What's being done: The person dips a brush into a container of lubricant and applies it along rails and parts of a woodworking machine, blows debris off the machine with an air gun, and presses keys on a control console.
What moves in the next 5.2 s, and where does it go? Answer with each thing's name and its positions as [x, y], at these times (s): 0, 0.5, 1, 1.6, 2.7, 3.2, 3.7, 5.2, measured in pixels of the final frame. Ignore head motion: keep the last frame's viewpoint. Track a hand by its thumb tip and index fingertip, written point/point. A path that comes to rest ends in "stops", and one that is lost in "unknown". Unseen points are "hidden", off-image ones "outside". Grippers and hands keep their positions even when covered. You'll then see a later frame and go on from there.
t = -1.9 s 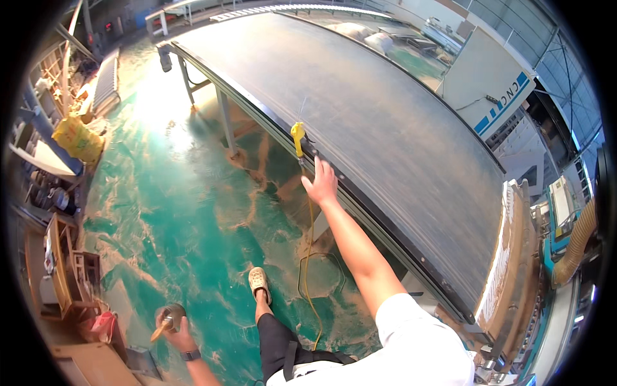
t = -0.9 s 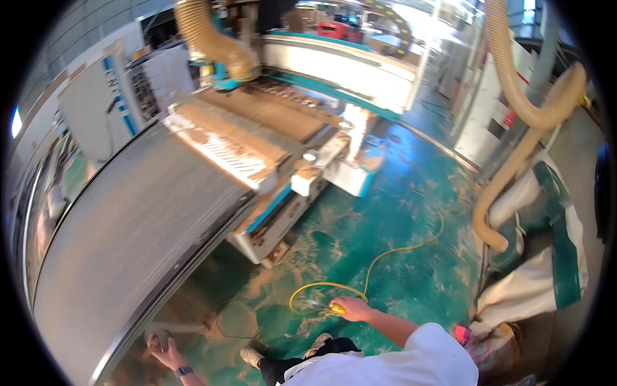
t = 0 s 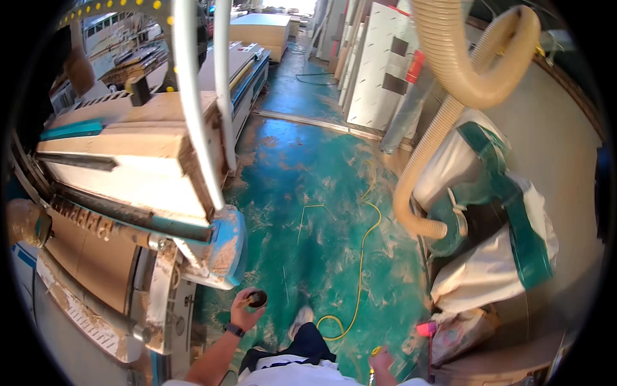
yellow air gun with hose: [376, 353] [323, 198] [224, 147] [248, 105] [268, 78] [274, 79] [266, 74] hidden
small round lubricant container: [255, 299] [272, 196] [230, 161] [237, 117] [257, 85] [254, 77] hidden [286, 94]
wooden-handled brush: [243, 302] [263, 199] [224, 164] [233, 116] [253, 79] hidden hidden [285, 95]
left hand: [263, 308]/[254, 291] [281, 201]/[269, 190] [238, 162]/[223, 161] [243, 119]/[231, 115] [263, 87]/[256, 86] [259, 79]/[252, 79] [253, 72]/[247, 71] [293, 94]/[281, 94]
right hand: [369, 355]/[387, 345] [325, 197]/[325, 187] [228, 140]/[230, 138] [251, 98]/[253, 97] [270, 71]/[272, 71] [277, 71]/[278, 71] [269, 65]/[271, 66] [348, 125]/[348, 125]

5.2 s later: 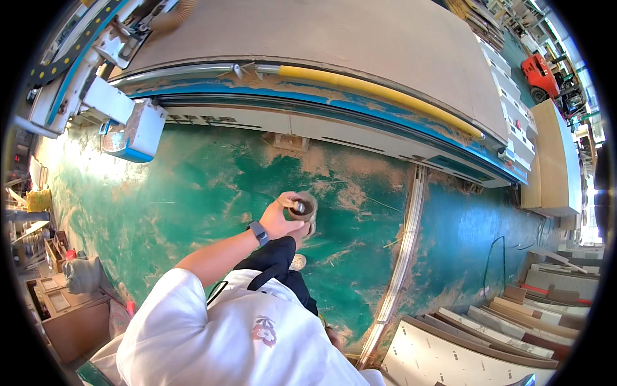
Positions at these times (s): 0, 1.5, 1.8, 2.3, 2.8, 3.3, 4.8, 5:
small round lubricant container: [302, 207] [239, 142] [285, 134] [324, 125] [267, 131] [171, 151] [362, 162] [369, 154]
wooden-handled brush: [292, 204] [241, 132] [292, 137] [350, 128] [332, 128] [193, 116] [375, 162] [387, 157]
left hand: [302, 224]/[300, 194] [238, 149]/[236, 135] [283, 138]/[285, 125] [327, 135]/[322, 117] [269, 140]/[266, 124] [178, 156]/[170, 145] [359, 166]/[365, 153] [368, 160]/[369, 147]
right hand: [322, 326]/[323, 327] [246, 144]/[243, 134] [297, 147]/[300, 142] [349, 137]/[346, 135] [329, 131]/[327, 129] [192, 123]/[190, 123] [381, 170]/[382, 168] [394, 165]/[394, 164]

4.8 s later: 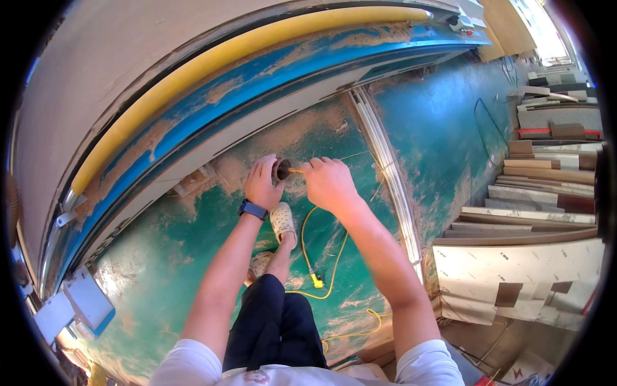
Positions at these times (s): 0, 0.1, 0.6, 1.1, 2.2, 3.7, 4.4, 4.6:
small round lubricant container: [280, 171] [281, 150] [282, 129] [360, 119] [445, 82] [348, 155] [460, 111] [493, 93]
wooden-handled brush: [295, 171] [309, 147] [307, 119] [410, 65] [464, 81] [393, 74] [509, 105] [529, 94]
left hand: [279, 178]/[274, 158] [286, 159]/[274, 141] [296, 134]/[268, 119] [369, 125]/[349, 109] [441, 86]/[444, 73] [363, 159]/[335, 150] [460, 121]/[459, 98] [491, 100]/[494, 80]
right hand: [313, 176]/[313, 171] [327, 153]/[327, 147] [320, 128]/[316, 128] [416, 71]/[415, 72] [470, 88]/[469, 85] [397, 85]/[391, 85] [518, 112]/[515, 106] [533, 101]/[531, 99]

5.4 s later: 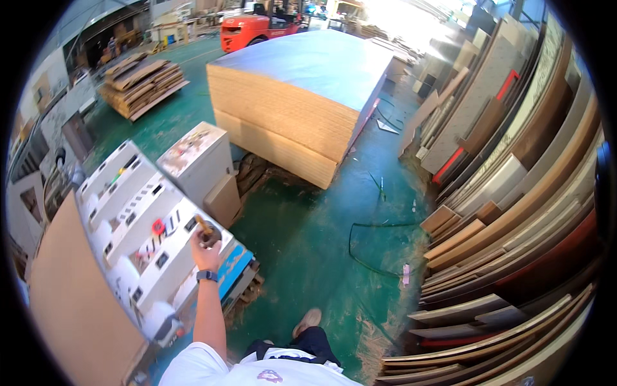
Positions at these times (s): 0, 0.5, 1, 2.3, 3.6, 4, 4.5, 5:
small round lubricant container: [208, 237] [194, 175] [181, 145] [144, 101] [102, 115] [85, 130] [65, 159] [46, 189]
wooden-handled brush: [203, 226] [182, 166] [170, 141] [138, 100] [99, 116] [82, 124] [63, 153] [42, 180]
left hand: [218, 242]/[201, 231] [203, 177]/[186, 171] [188, 144]/[173, 144] [147, 101]/[138, 104] [103, 115]/[99, 116] [87, 129]/[82, 132] [68, 158]/[63, 160] [48, 189]/[44, 191]
right hand: [396, 375]/[396, 378] [377, 209]/[380, 205] [352, 100]/[356, 96] [232, 62]/[233, 60] [98, 100]/[95, 101] [82, 122]/[79, 123] [63, 152]/[63, 153] [42, 178]/[42, 178]

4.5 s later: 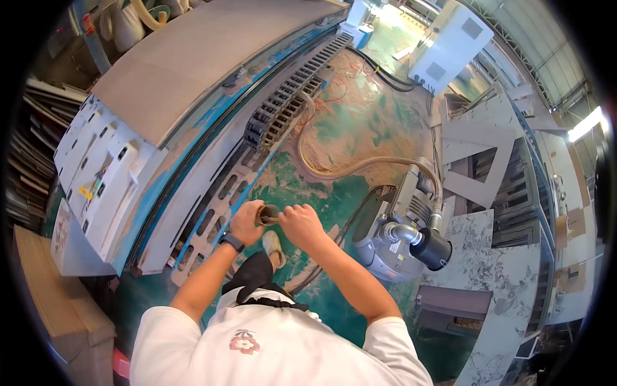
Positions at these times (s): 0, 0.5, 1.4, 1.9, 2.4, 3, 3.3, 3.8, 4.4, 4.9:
small round lubricant container: [267, 215] [313, 134] [338, 55] [339, 42] [336, 47] [327, 52] [325, 67] [334, 93] [383, 119] [413, 112]
wooden-handled brush: [274, 219] [326, 128] [350, 54] [349, 40] [335, 36] [349, 62] [325, 47] hidden hidden [374, 85]
left hand: [264, 222]/[264, 205] [313, 141]/[315, 124] [338, 59]/[335, 50] [343, 44]/[337, 39] [339, 50]/[332, 44] [332, 54]/[323, 50] [330, 68]/[320, 65] [338, 92]/[331, 94] [378, 114]/[385, 124] [409, 107]/[417, 117]
right hand: [287, 225]/[288, 222] [336, 132]/[339, 133] [355, 54]/[354, 58] [355, 41]/[355, 43] [337, 39]/[336, 39] [349, 60]/[347, 61] [329, 51]/[325, 49] [306, 101]/[303, 104] [339, 118]/[338, 121] [367, 74]/[366, 79]

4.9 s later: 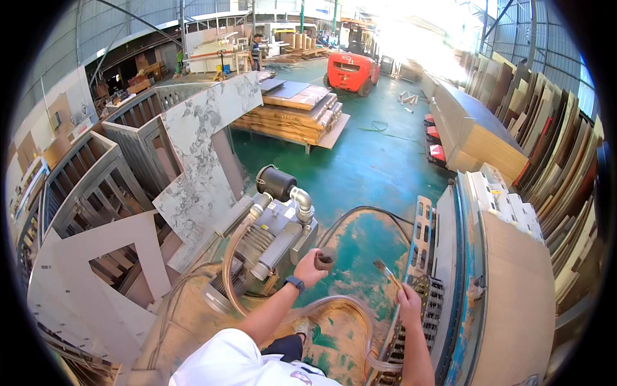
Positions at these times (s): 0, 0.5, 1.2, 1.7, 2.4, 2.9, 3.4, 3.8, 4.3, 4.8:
small round lubricant container: [324, 262] [327, 235] [323, 225] [354, 215] [381, 181] [400, 179] [415, 192] [441, 231] [451, 316] [449, 313]
wooden-handled brush: [389, 275] [351, 232] [333, 220] [365, 216] [389, 179] [409, 181] [421, 190] [447, 232] [441, 331] [441, 359]
left hand: [327, 271]/[321, 252] [328, 242]/[327, 226] [321, 229]/[324, 216] [353, 220]/[355, 209] [384, 187]/[379, 175] [399, 182]/[400, 174] [411, 195]/[419, 188] [437, 232]/[447, 231] [446, 315]/[457, 318] [442, 313]/[452, 318]
right hand: [400, 291]/[398, 287] [372, 240]/[370, 235] [345, 220]/[344, 216] [402, 226]/[403, 220] [428, 271]/[429, 270] [424, 168]/[425, 161] [424, 195]/[426, 195] [447, 238]/[446, 242] [435, 334]/[434, 333] [434, 359]/[434, 357]

